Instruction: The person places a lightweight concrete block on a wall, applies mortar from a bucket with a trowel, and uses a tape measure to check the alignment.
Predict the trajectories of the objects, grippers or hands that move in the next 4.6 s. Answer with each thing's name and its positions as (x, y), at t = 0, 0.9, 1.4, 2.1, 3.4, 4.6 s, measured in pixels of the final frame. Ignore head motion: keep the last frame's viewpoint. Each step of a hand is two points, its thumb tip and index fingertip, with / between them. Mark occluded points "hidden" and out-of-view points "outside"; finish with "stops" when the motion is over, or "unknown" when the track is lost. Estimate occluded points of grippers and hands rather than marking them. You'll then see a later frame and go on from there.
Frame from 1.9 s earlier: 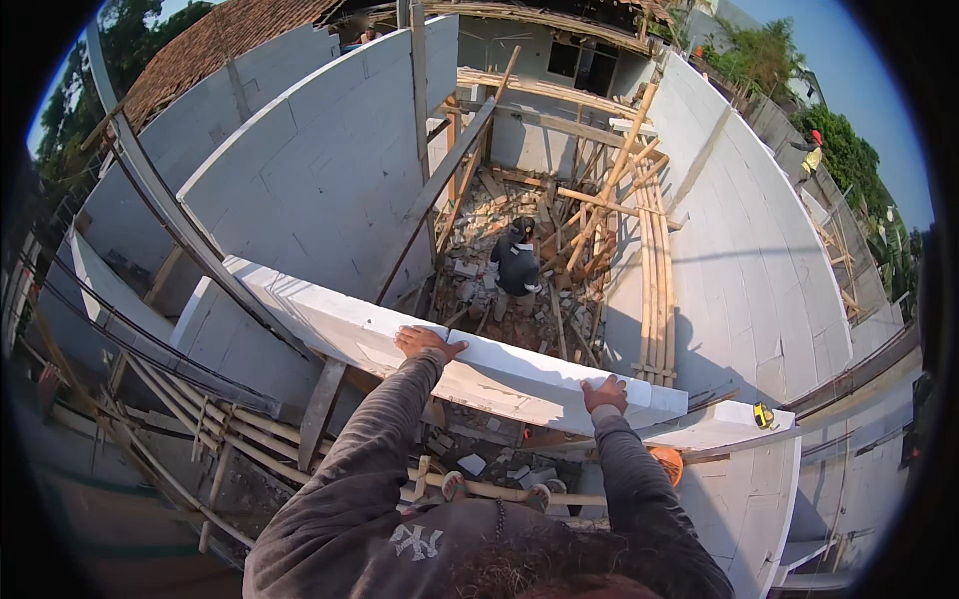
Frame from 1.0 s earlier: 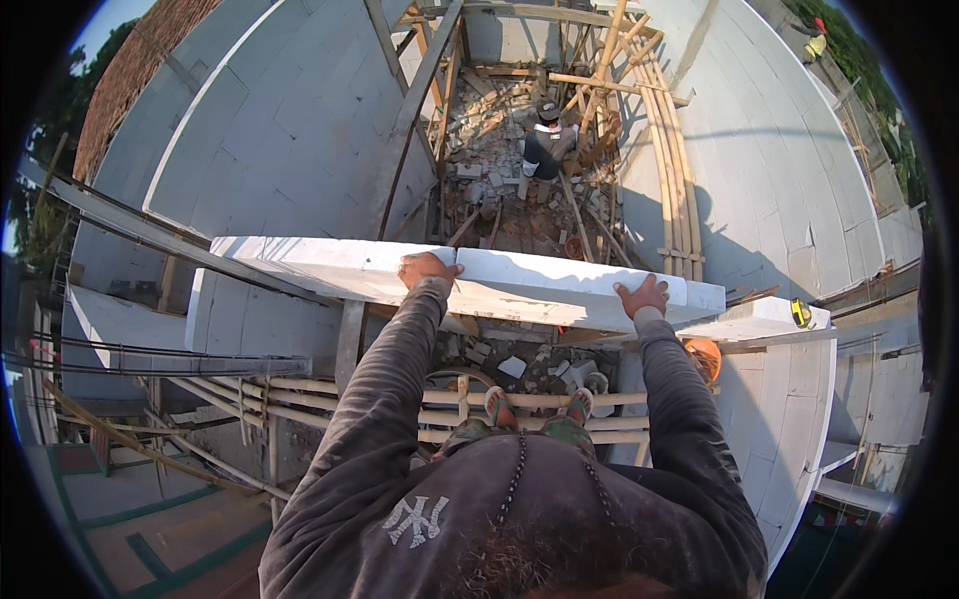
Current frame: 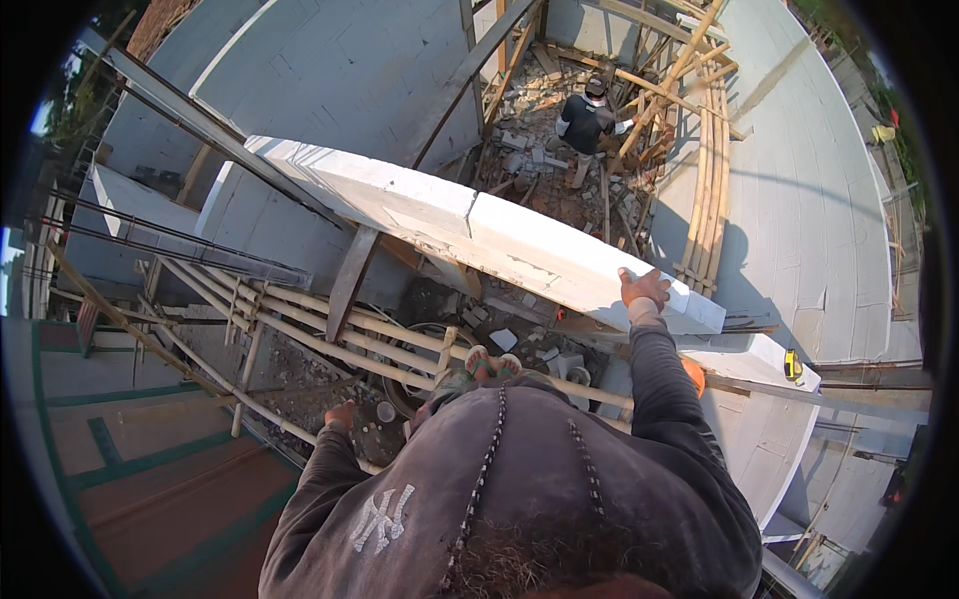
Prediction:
left hand: (360, 404)/(355, 401) (394, 367)/(386, 365) (320, 299)/(321, 278) (316, 175)/(311, 180) (501, 225)/(454, 183) (399, 366)/(384, 370)
right hand: (626, 272)/(662, 274) (626, 269)/(661, 273) (638, 268)/(674, 271) (635, 285)/(666, 283) (548, 450)/(547, 433) (542, 393)/(540, 386)

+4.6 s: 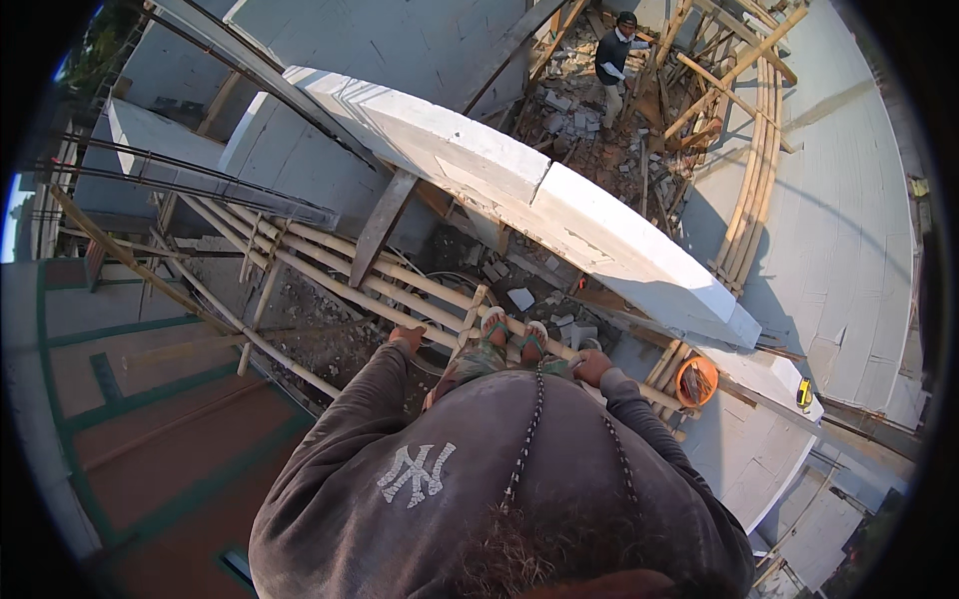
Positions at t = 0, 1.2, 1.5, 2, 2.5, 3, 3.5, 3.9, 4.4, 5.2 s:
left hand: (424, 329)/(406, 330) (459, 308)/(451, 294) (545, 223)/(543, 175) (537, 207)/(539, 157) (545, 182)/(526, 142) (559, 177)/(535, 131) (562, 174)/(542, 122) (565, 186)/(546, 136) (571, 200)/(553, 147) (577, 207)/(555, 159)
right hand: (573, 372)/(570, 364) (569, 406)/(567, 408) (555, 394)/(553, 393) (524, 420)/(524, 419) (486, 415)/(484, 414) (459, 399)/(462, 396) (454, 390)/(456, 389) (466, 405)/(469, 403) (480, 411)/(482, 410) (511, 419)/(512, 412)

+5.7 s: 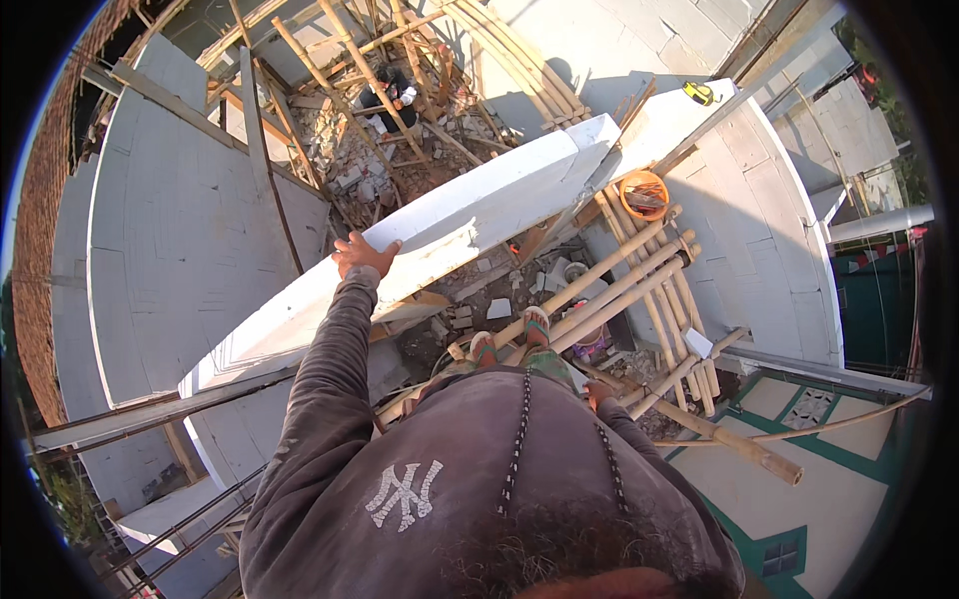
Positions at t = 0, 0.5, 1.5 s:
right hand: (585, 387)/(580, 389) (574, 391)/(569, 391) (578, 407)/(575, 403)

